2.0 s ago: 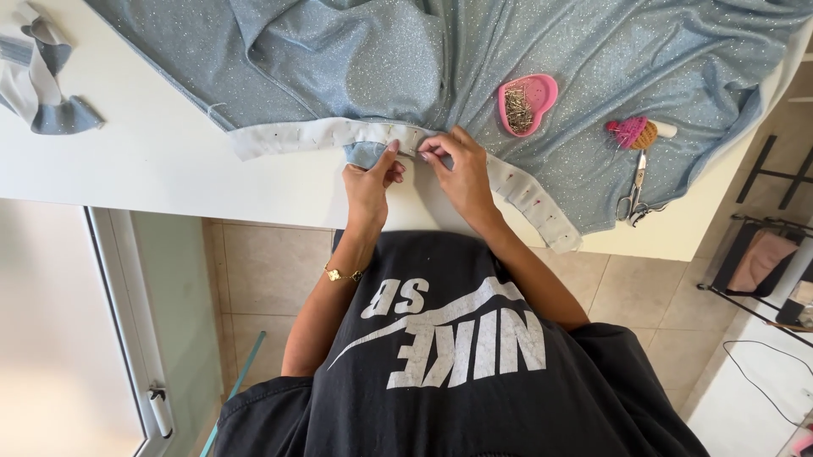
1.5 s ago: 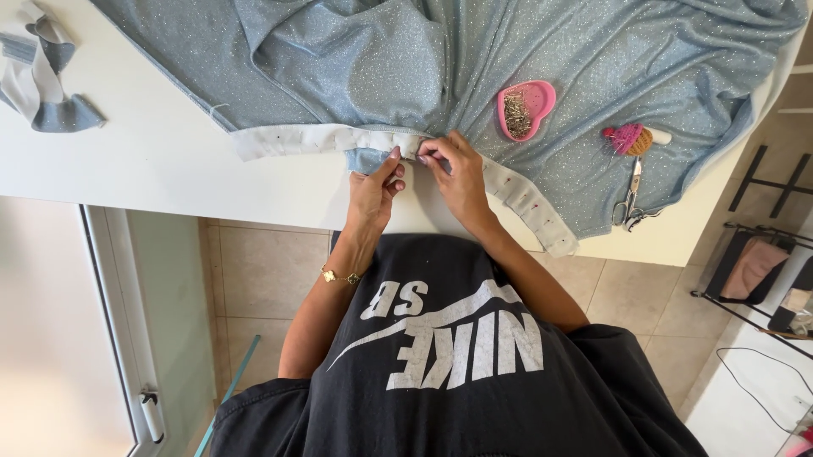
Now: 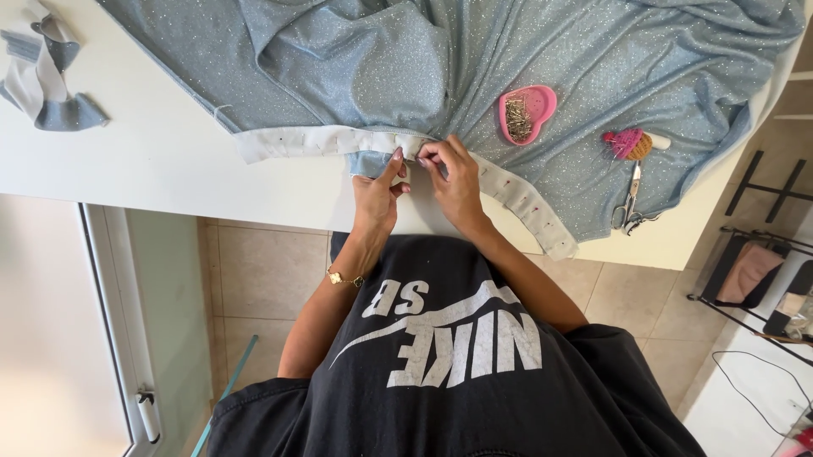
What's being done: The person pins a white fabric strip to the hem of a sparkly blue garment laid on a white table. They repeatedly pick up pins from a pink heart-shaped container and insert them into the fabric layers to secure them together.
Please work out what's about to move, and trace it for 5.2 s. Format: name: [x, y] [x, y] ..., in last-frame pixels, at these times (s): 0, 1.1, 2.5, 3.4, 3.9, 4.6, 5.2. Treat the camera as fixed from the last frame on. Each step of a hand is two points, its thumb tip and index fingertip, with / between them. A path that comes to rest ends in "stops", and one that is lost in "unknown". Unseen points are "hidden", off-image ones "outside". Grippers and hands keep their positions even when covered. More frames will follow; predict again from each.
thin metal needle: [413, 159] [421, 152] [446, 142] [418, 164] [413, 162] stops
left hand: [403, 152]/[399, 155] [407, 159]/[406, 170] [397, 153]/[397, 156] [396, 155]/[393, 167] [398, 155]/[394, 163] [397, 158]/[396, 164] [398, 160]/[398, 170]
right hand: [423, 157]/[421, 158] [419, 152]/[430, 146] [459, 121]/[456, 119] [430, 162]/[427, 159] [427, 161]/[425, 158] [424, 164]/[422, 160] [416, 164]/[415, 161]

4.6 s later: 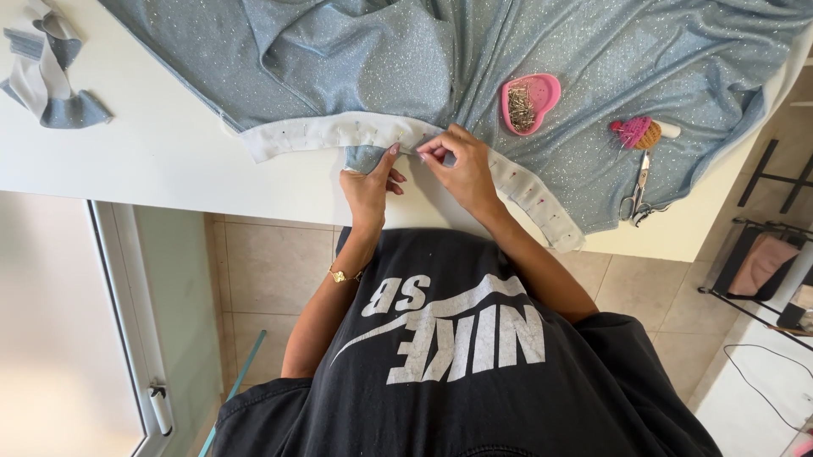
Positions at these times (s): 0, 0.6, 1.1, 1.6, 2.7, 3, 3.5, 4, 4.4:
sparkly blue garment: [450, 65] [449, 63] [451, 62] [446, 61] [443, 52] [440, 54] [444, 61] [440, 60] [433, 57]
thin metal needle: [410, 154] [406, 150] [404, 150] hidden hidden hidden [449, 206] hidden hidden
left hand: [396, 149]/[394, 155] [396, 151]/[396, 161] [397, 155]/[396, 167] [393, 156]/[396, 169] [388, 136]/[381, 149] [382, 134]/[374, 145] [384, 142]/[373, 137] [383, 145]/[377, 148] [381, 146]/[377, 153]
right hand: [422, 155]/[421, 151] [415, 155]/[414, 152] [409, 150]/[412, 150] [402, 150]/[408, 151] [393, 152]/[396, 154] [396, 177]/[399, 176] [456, 211]/[457, 209] [422, 181]/[426, 182] [387, 162]/[389, 159]

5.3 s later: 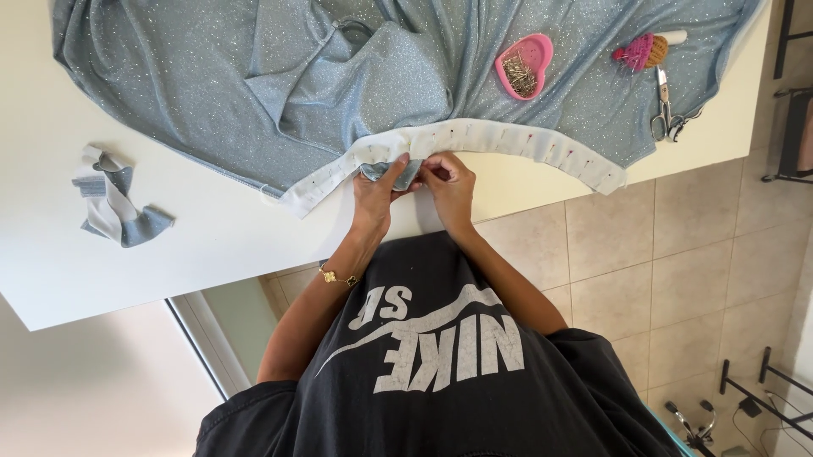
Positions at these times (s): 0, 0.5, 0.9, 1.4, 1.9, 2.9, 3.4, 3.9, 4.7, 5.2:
white fabric strip: [445, 136] [444, 135] [445, 134] [444, 135] [427, 143] [438, 136] stops
thin metal needle: hidden hidden hidden [418, 179] [417, 173] [413, 161] hidden hidden hidden [444, 180]
left hand: [408, 154]/[402, 155] [406, 154]/[400, 153] [405, 156]/[400, 152] [405, 154]/[395, 150] [407, 156]/[395, 150] [397, 151]/[390, 178] [392, 154]/[384, 189] [393, 155]/[372, 193] [394, 160]/[380, 153] [382, 159]/[376, 151]
right hand: [418, 166]/[421, 165] [416, 167]/[419, 166] [417, 162]/[421, 166] [422, 183]/[424, 175] [442, 131]/[440, 133] [426, 158]/[420, 162] [414, 160]/[411, 161] [406, 157]/[407, 156] [404, 168]/[405, 167] [445, 190]/[448, 191]

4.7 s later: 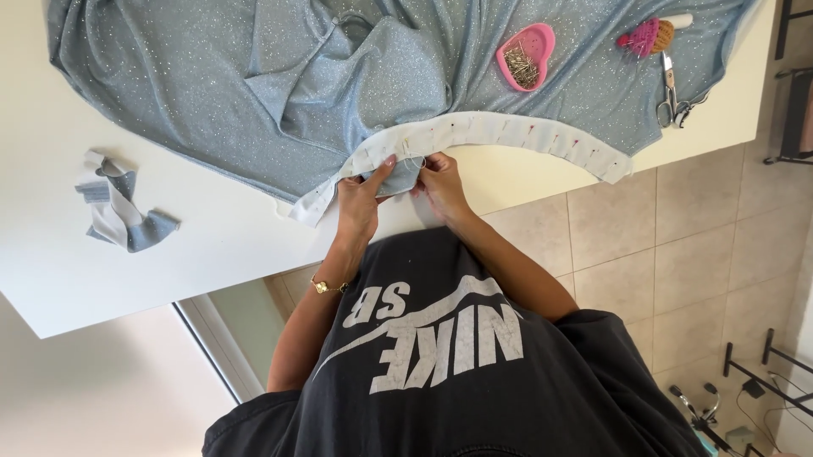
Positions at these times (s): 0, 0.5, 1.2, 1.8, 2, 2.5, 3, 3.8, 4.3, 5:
thin metal needle: hidden [451, 175] hidden hidden hidden hidden hidden hidden hidden [396, 171]
left hand: [401, 157]/[386, 149] [388, 156]/[381, 148] [401, 158]/[389, 148] [404, 158]/[381, 145] [404, 158]/[384, 146] [403, 163]/[384, 152] [407, 159]/[394, 153] [402, 165]/[386, 156] [402, 163]/[394, 167] [396, 177]/[382, 166]
right hand: [409, 164]/[410, 163] [453, 185]/[455, 186] [418, 176]/[420, 171] [411, 161]/[412, 161] [411, 160]/[412, 161] [406, 159]/[407, 161] [413, 163]/[417, 167] [404, 160]/[409, 166] [408, 161]/[412, 164] [400, 166]/[400, 157]

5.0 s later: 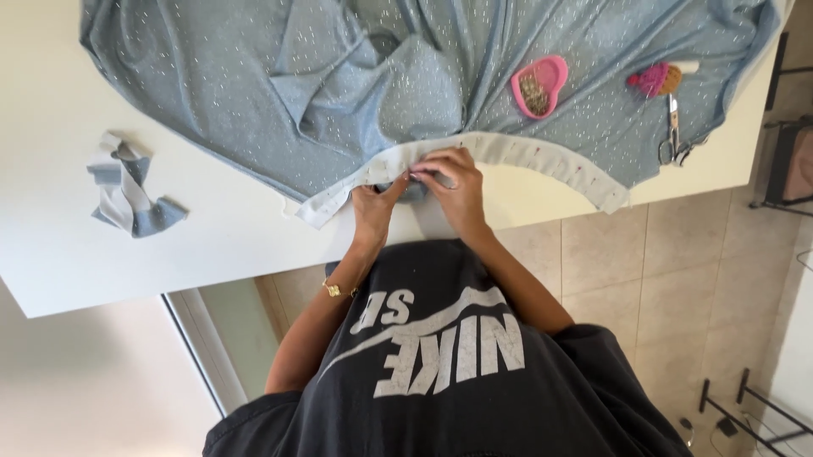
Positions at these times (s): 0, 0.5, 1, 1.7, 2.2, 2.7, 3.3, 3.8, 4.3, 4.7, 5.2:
white fabric strip: [460, 142] [440, 144] [453, 140] [457, 143] [460, 142] [454, 145] stops
thin metal needle: [410, 174] [442, 145] [416, 169] hidden hidden hidden [425, 182] [431, 177] hidden hidden hidden
left hand: [405, 182]/[391, 169] [401, 182]/[381, 170] [397, 172]/[385, 200] [399, 178]/[392, 190] [397, 178]/[389, 196] [400, 172]/[397, 172] [396, 163]/[375, 195] [398, 167]/[394, 179] [395, 166]/[392, 176] [395, 168]/[393, 169] [397, 170]/[394, 167]
right hand: [414, 170]/[415, 161] [454, 140]/[449, 140] [434, 162]/[423, 164] [416, 170]/[415, 170] [412, 169]/[415, 171] [411, 181]/[408, 178] [428, 187]/[429, 186] [448, 183]/[452, 188] [398, 177]/[404, 175] stops

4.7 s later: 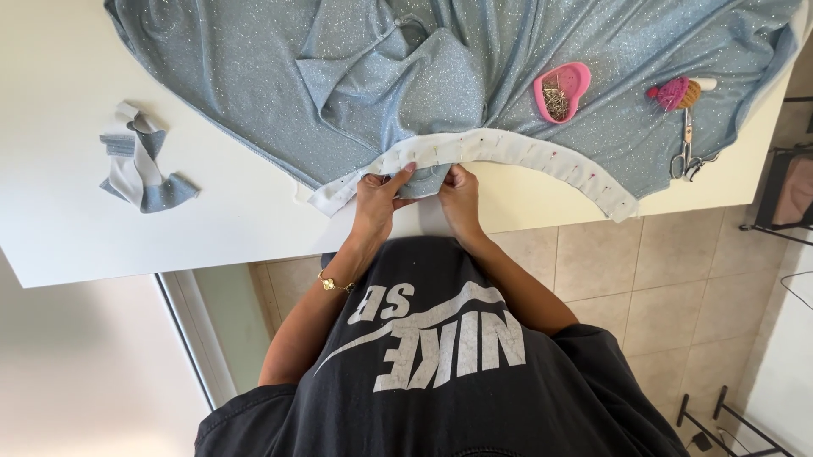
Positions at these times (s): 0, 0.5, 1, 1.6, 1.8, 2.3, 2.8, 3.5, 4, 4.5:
left hand: [417, 165]/[413, 167] [418, 168]/[413, 165] [419, 172]/[409, 161] [420, 173]/[405, 159] [411, 175]/[408, 187] [411, 176]/[406, 181] [406, 181]/[403, 189] [403, 183]/[400, 193] [406, 183]/[399, 186] [406, 182]/[400, 185]
right hand: [420, 174]/[424, 169] [421, 172]/[425, 170] [426, 172]/[429, 174] [434, 172]/[438, 182] [435, 191]/[438, 178] [422, 169]/[421, 171] [438, 166]/[431, 162] [432, 174]/[427, 178] [421, 175]/[422, 176] [415, 173]/[418, 175]

